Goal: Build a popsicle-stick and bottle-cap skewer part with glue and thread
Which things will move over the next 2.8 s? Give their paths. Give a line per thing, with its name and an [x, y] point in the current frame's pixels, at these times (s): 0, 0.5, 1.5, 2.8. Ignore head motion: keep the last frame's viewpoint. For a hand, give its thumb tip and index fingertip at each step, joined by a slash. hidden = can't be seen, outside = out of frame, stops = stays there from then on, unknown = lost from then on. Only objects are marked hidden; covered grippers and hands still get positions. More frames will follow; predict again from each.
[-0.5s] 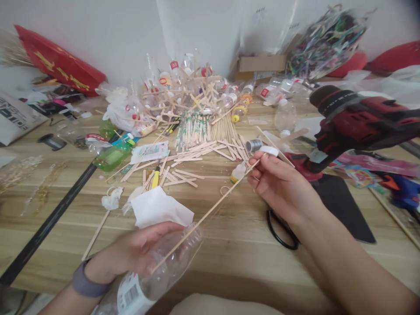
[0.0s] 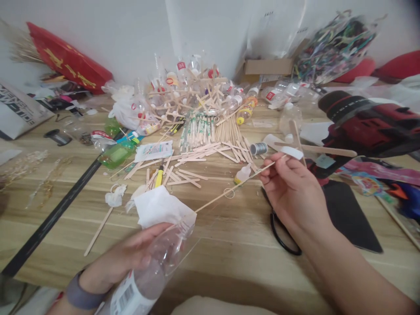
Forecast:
clear plastic bottle with barcode label: [144, 282] [155, 268] [155, 267] [190, 231]
skewer with white bottle cap and popsicle-stick cross: [270, 164] [314, 170] [316, 154] [243, 174]
left hand: [153, 256]/[177, 229] [172, 227]/[179, 212] [171, 244]/[181, 215] [208, 194]/[229, 190]
right hand: [274, 156]/[273, 159] [307, 168]/[306, 170] [318, 142]/[322, 145] [239, 171]/[238, 171]

